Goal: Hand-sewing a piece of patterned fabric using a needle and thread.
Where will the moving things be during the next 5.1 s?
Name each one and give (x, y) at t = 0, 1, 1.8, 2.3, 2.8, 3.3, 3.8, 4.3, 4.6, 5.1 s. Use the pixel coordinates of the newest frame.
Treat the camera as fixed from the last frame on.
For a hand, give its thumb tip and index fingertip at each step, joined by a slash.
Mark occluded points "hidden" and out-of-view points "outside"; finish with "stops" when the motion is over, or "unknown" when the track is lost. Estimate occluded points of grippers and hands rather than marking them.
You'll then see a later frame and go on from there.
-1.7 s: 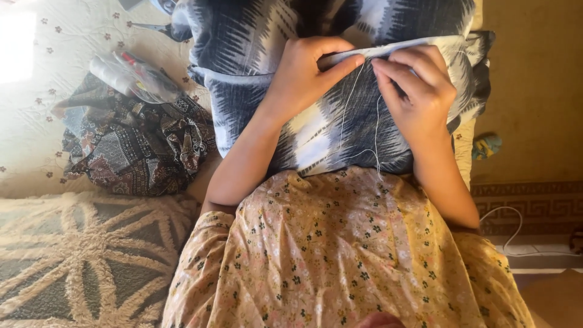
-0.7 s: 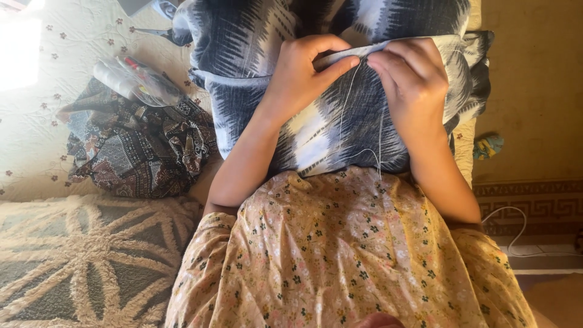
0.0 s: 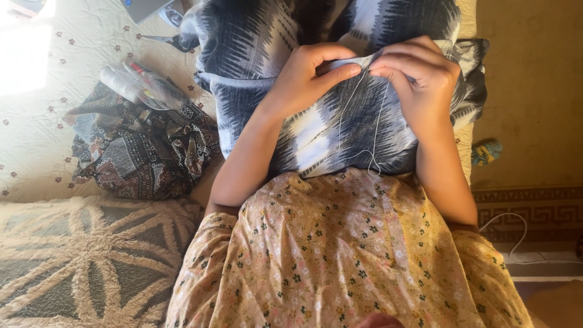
sewing needle with white thread: (369, 69) (377, 67) (357, 76) (382, 86) (405, 95) (359, 145) (389, 109) (364, 66) stops
right hand: (372, 59)/(371, 64) (376, 61)/(380, 63) (358, 83)/(357, 82) outside (405, 90)/(415, 91) (361, 147)/(364, 145) (391, 111)/(392, 115) (365, 67)/(370, 63) stops

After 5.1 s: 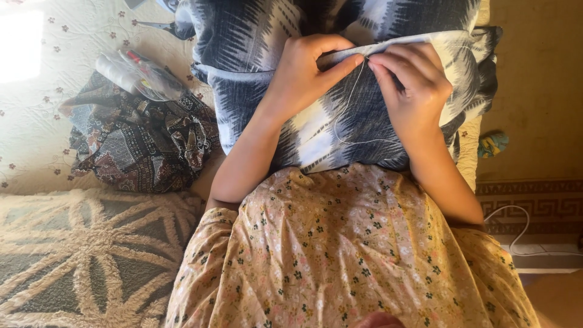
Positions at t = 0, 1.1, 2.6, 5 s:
left hand: (361, 59)/(356, 58) (362, 65)/(363, 64) (362, 66)/(367, 65) (355, 56)/(352, 55)

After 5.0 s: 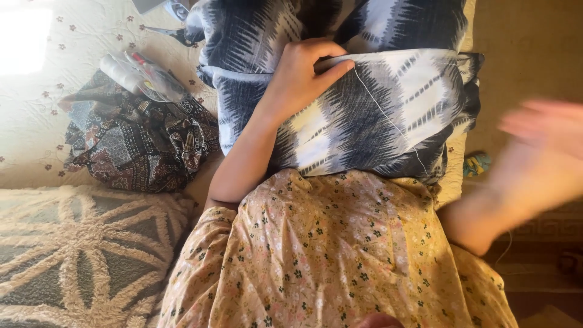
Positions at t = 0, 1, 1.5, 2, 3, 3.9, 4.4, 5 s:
sewing needle with white thread: hidden (362, 67) (360, 63) (364, 66) (365, 77) (355, 76) (441, 111) (504, 150)
left hand: (352, 64)/(349, 63) (354, 66)/(352, 64) (355, 65)/(349, 63) (356, 68)/(353, 64) (359, 76)/(365, 74) (359, 74)/(364, 75) (357, 75)/(359, 71) (356, 73)/(357, 72)

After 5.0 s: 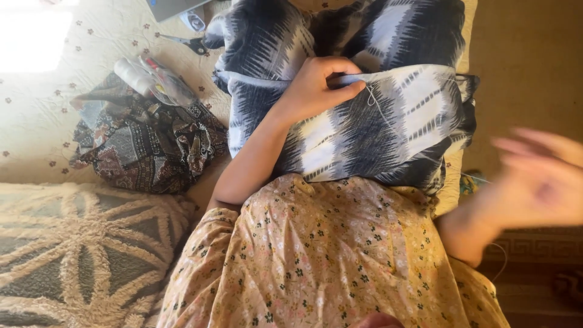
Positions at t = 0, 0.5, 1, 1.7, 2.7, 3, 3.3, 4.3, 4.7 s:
blue and white patterned fabric: (353, 125) (352, 125) (354, 126) (357, 126) (362, 124) (345, 117) (352, 113) stops
sewing needle with white thread: (501, 159) (359, 134) (338, 185) (450, 88) (507, 85) (482, 70) (383, 79) (384, 76) (382, 74)
left hand: (364, 85)/(364, 85) (362, 86)/(361, 89) (361, 85)/(360, 87) (358, 85)/(356, 76) (385, 86)/(384, 88) (372, 70)/(372, 66) stops
right hand: (486, 131)/(477, 148) (360, 139)/(360, 136) (344, 193)/(341, 187) (450, 80)/(452, 88) (501, 72)/(508, 74) (479, 60)/(481, 62) (386, 82)/(389, 76) (388, 75)/(387, 74) (387, 74)/(386, 72)

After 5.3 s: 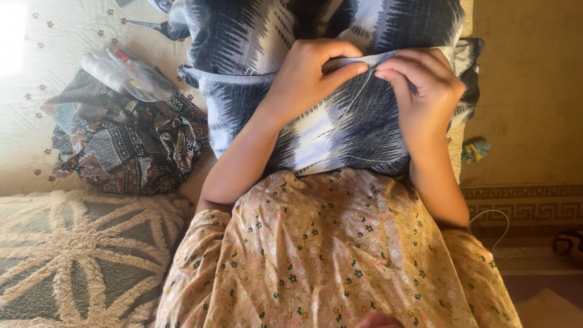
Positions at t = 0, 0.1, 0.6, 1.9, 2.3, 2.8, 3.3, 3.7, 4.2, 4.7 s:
blue and white patterned fabric: (340, 115) (339, 115) (345, 120) (348, 124) (341, 117) (343, 115) (342, 117) (341, 116) stops
sewing needle with white thread: (374, 70) (375, 71) (379, 76) (371, 78) (429, 104) (530, 164) (360, 93) (361, 194) (385, 94) (369, 66)
left hand: (366, 68)/(364, 66) (368, 70)/(366, 68) (370, 75)/(374, 70) (365, 77)/(367, 73) (360, 72)/(361, 72) (363, 65)/(364, 69) (363, 68)/(358, 78) (362, 66)/(358, 73) (358, 63)/(359, 62) (359, 64)/(355, 66)
right hand: (377, 61)/(379, 64) (378, 61)/(380, 65) (381, 67)/(382, 73) (367, 74)/(367, 75) (442, 102)/(443, 101) (526, 133)/(497, 146) (358, 90)/(364, 90) (363, 198)/(371, 199) (385, 100)/(388, 95) (374, 67)/(373, 64)

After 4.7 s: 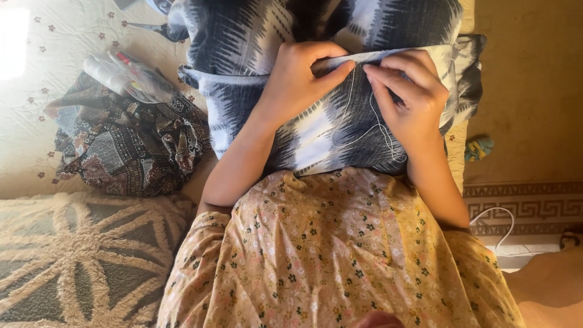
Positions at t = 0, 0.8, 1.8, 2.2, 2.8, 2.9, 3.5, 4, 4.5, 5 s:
blue and white patterned fabric: (340, 114) (341, 113) (344, 115) (344, 118) (346, 120) (347, 121) (350, 123) (344, 118) (337, 119) (342, 121)
sewing needle with white thread: (363, 67) (362, 65) (364, 67) (366, 74) (364, 78) (365, 77) (366, 74) (379, 112) (370, 98) (362, 85)
left hand: (353, 65)/(349, 67) (353, 65)/(352, 66) (357, 67)/(350, 68) (357, 73)/(360, 71) (359, 75)/(366, 75) (360, 74)/(365, 74) (358, 71)/(364, 69) (356, 68)/(358, 67) (353, 71)/(352, 76) (355, 75)/(353, 80)
right hand: (369, 68)/(367, 65) (369, 67)/(366, 64) (369, 62)/(368, 62) (372, 64)/(370, 69) (363, 72)/(368, 73) (362, 75)/(369, 71) (368, 71)/(368, 68) (390, 102)/(384, 107) outside/(561, 196) (360, 84)/(364, 85)

